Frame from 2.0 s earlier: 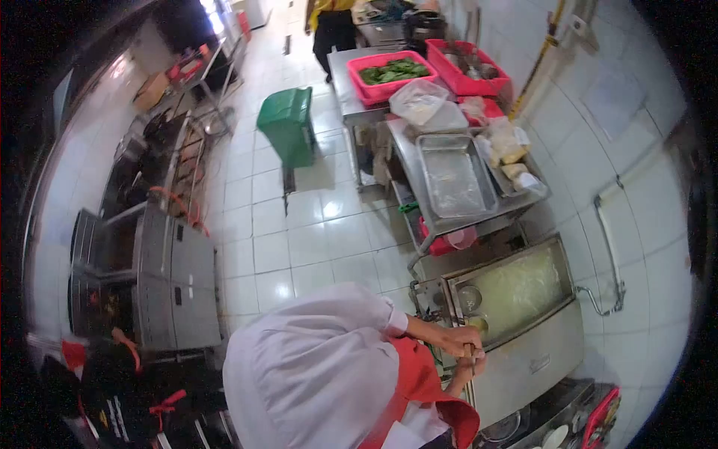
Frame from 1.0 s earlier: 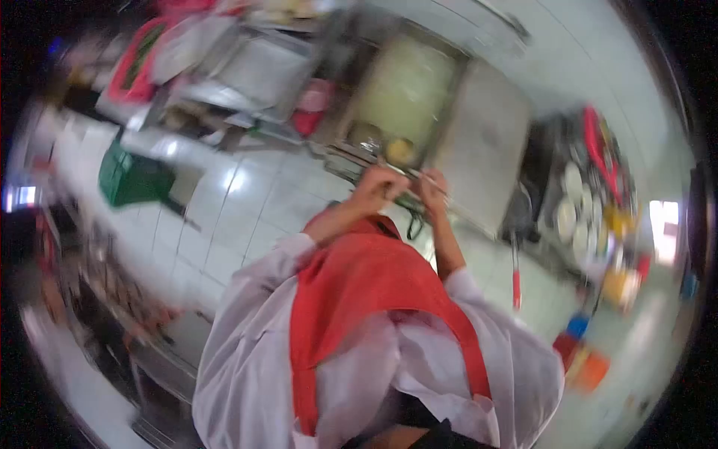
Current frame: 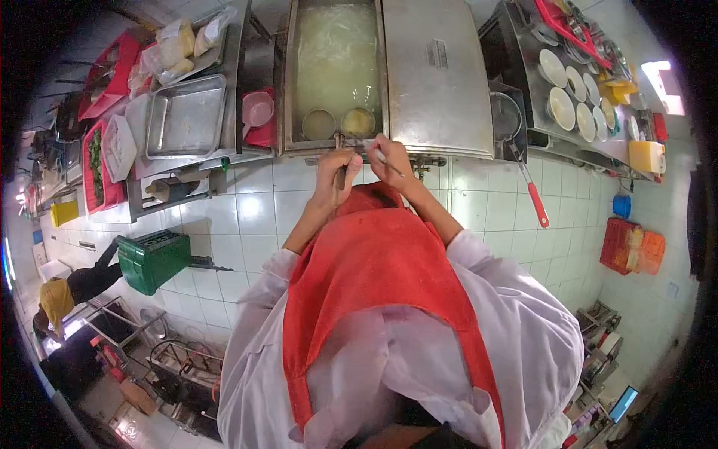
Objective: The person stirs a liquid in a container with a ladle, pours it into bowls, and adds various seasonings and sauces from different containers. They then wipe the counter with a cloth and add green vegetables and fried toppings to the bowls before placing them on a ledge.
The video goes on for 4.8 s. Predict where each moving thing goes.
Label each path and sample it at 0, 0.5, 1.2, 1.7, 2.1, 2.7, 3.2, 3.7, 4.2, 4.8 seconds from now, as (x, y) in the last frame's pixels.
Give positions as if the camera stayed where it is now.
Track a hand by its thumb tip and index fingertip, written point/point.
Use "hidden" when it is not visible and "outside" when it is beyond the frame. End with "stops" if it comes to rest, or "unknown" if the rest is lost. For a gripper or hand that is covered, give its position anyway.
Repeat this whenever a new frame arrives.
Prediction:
pair of wooden-handled noodle strainers: (339, 127) (357, 128) (329, 127) (318, 133) (314, 133) (314, 132) (315, 130) (327, 130) (319, 128) (311, 132)
long white-handled stirring utensil: (379, 156) (390, 136) (388, 113) (348, 117) (347, 123) (345, 117) (350, 116) hidden hidden (349, 114)
left hand: (361, 156)/(351, 169) (359, 160)/(346, 173) (363, 143)/(360, 148) (377, 181)/(359, 186) (373, 178)/(354, 185) (377, 186)/(357, 188) (382, 189)/(365, 189) (374, 183)/(355, 190) (372, 183)/(360, 183) (374, 185)/(354, 187)
right hand: (372, 147)/(377, 146) (382, 138)/(385, 136) (381, 113)/(383, 115) (336, 115)/(343, 112) (341, 122)/(343, 122) (336, 115)/(340, 117) (339, 117)/(341, 121) (332, 123)/(336, 124) (345, 124)/(344, 122) (338, 118)/(342, 119)

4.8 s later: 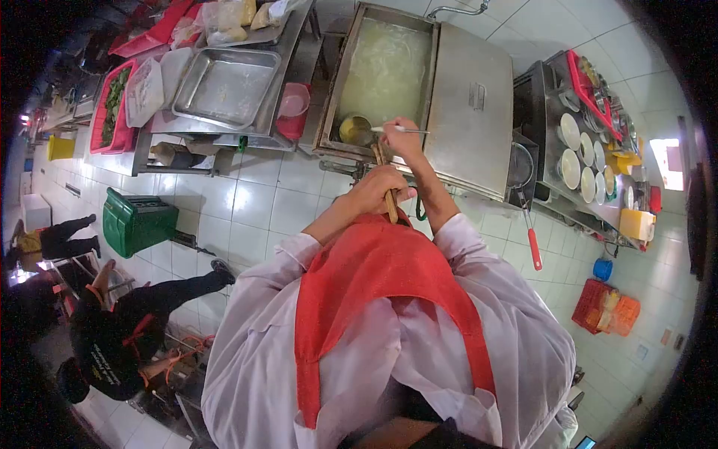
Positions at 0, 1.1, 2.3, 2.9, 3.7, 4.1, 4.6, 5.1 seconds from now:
pair of wooden-handled noodle strainers: (365, 135) (362, 135) (370, 137) (372, 134) (388, 134) stops
long white-handled stirring utensil: (393, 129) (379, 138) (428, 140) (408, 163) (430, 186) (507, 210) (520, 201) (520, 201)
left hand: (413, 198)/(393, 196) (411, 202)/(393, 198) (396, 182)/(387, 180) (385, 176)/(365, 182) (374, 130)/(372, 142) (525, 177)/(520, 182) (556, 244)/(555, 241) (593, 217)/(592, 217)
right hand: (382, 130)/(385, 132) (377, 133)/(377, 136) (423, 135)/(422, 139) (402, 158)/(406, 161) (430, 182)/(431, 184) (504, 208)/(515, 209) (495, 271)/(486, 262) (576, 254)/(574, 250)

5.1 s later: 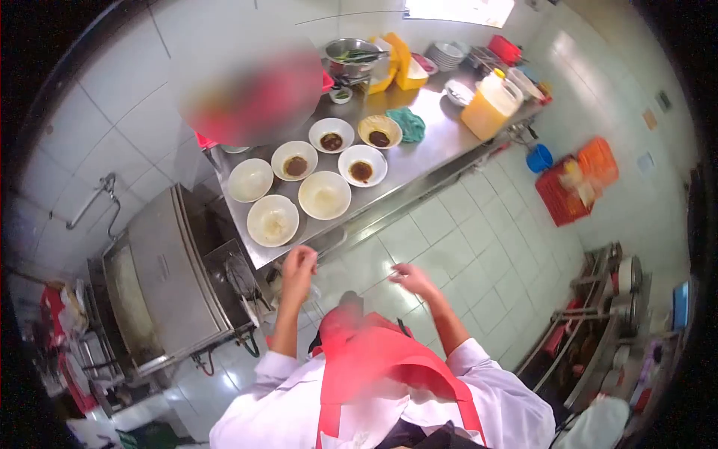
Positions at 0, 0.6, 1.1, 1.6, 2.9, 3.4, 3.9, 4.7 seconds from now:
plastic oil jug with yellow cap: (490, 108) (485, 108) (489, 116) (475, 218) (221, 421) (199, 426) (148, 411) (126, 393)
left hand: (311, 254)/(310, 255) (347, 328)/(350, 329) (440, 355)/(443, 354) (391, 430)/(392, 429) outside outside outside outside
right hand: (389, 279)/(392, 269) (497, 87)/(507, 84) (506, 95)/(512, 95) (479, 201)/(483, 206) (216, 433)/(215, 424) (195, 436)/(192, 428) (143, 416)/(139, 408) (150, 421)/(145, 415)

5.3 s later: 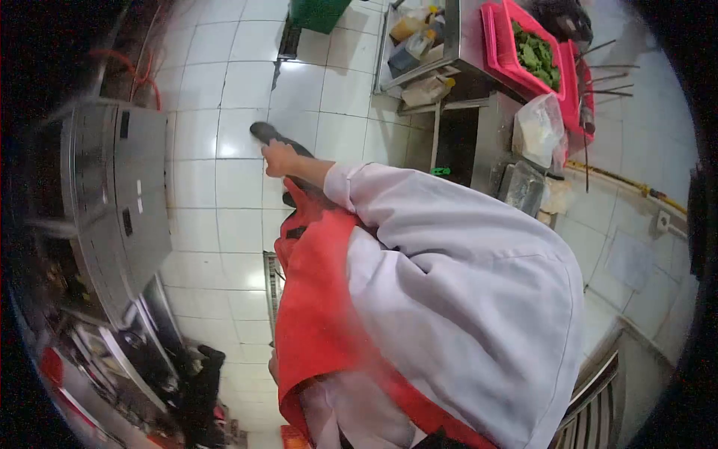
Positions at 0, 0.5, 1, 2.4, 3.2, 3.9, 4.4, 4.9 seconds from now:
steel pot of yellow oil: hidden hidden hidden hidden (490, 391) (493, 403) (477, 416) (462, 412)
small steel ladle: hidden hidden hidden hidden hidden (498, 398) (480, 393) (466, 392)
left hand: (259, 343)/(261, 342) (273, 319)/(261, 311) (299, 373)/(295, 362) (439, 419)/(436, 416) (494, 381)/(490, 378) (498, 392)/(495, 389) (481, 405)/(476, 403) (463, 401)/(460, 399)
right hand: (272, 168)/(269, 154) (292, 189)/(293, 183) (203, 257)/(199, 251) (412, 414)/(411, 411) (417, 412)/(413, 409) (435, 418)/(434, 417) (482, 412)/(485, 410) (461, 408)/(462, 406)

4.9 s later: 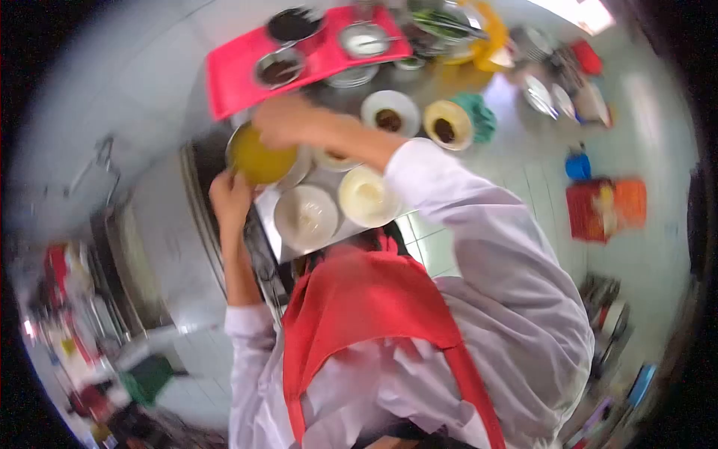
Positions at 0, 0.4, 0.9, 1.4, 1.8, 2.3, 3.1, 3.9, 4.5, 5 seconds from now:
steel pot of yellow oil: (263, 153) (261, 165) (231, 181) (234, 197) (256, 206) (245, 215) (257, 206) (331, 174) (310, 163) (316, 172)
small steel ladle: (271, 114) (286, 144) (279, 119) (289, 138) (289, 176) (295, 190) (314, 185) (379, 175) (396, 190) (364, 165)
left hand: (239, 170)/(246, 175) (242, 184)/(250, 189) (219, 201)/(227, 207) (222, 219)/(230, 223) (241, 225)/(247, 236) (232, 235)/(239, 241) (242, 225)/(248, 231) (306, 186)/(307, 197) (285, 177)/(291, 186) (297, 192)/(295, 197)
right hand: (274, 140)/(277, 131) (296, 131)/(302, 123) (303, 119)/(310, 116) (308, 145)/(316, 146) (290, 179)/(299, 173) (313, 190)/(320, 182) (345, 194)/(352, 193) (414, 181)/(419, 182) (433, 215)/(433, 213) (400, 175)/(402, 176)

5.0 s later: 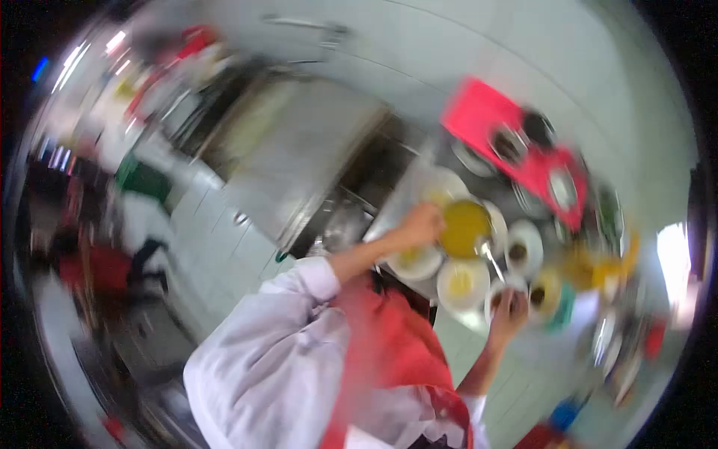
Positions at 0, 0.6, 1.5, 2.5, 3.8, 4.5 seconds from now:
steel pot of yellow oil: (464, 229) (461, 190) (495, 83) (497, 97) hidden hidden
small steel ladle: (490, 258) (505, 197) (514, 92) (514, 92) hidden hidden
small steel bowl of white seasoning: (563, 187) (563, 187) (564, 183) (514, 181) (424, 190) (419, 194)
metal seasoning spoon: (568, 192) (568, 192) (568, 192) (530, 186) (442, 197) (443, 199)
left hand: (440, 225)/(433, 227) (438, 188)/(430, 191) (470, 74)/(468, 84) (465, 85)/(462, 104) (412, 167)/(415, 172) (406, 171)/(410, 176)
right hand: (510, 288)/(508, 290) (496, 203)/(502, 212) (567, 203)/(571, 209) (535, 198)/(529, 203) (447, 195)/(449, 197) (455, 198)/(455, 199)

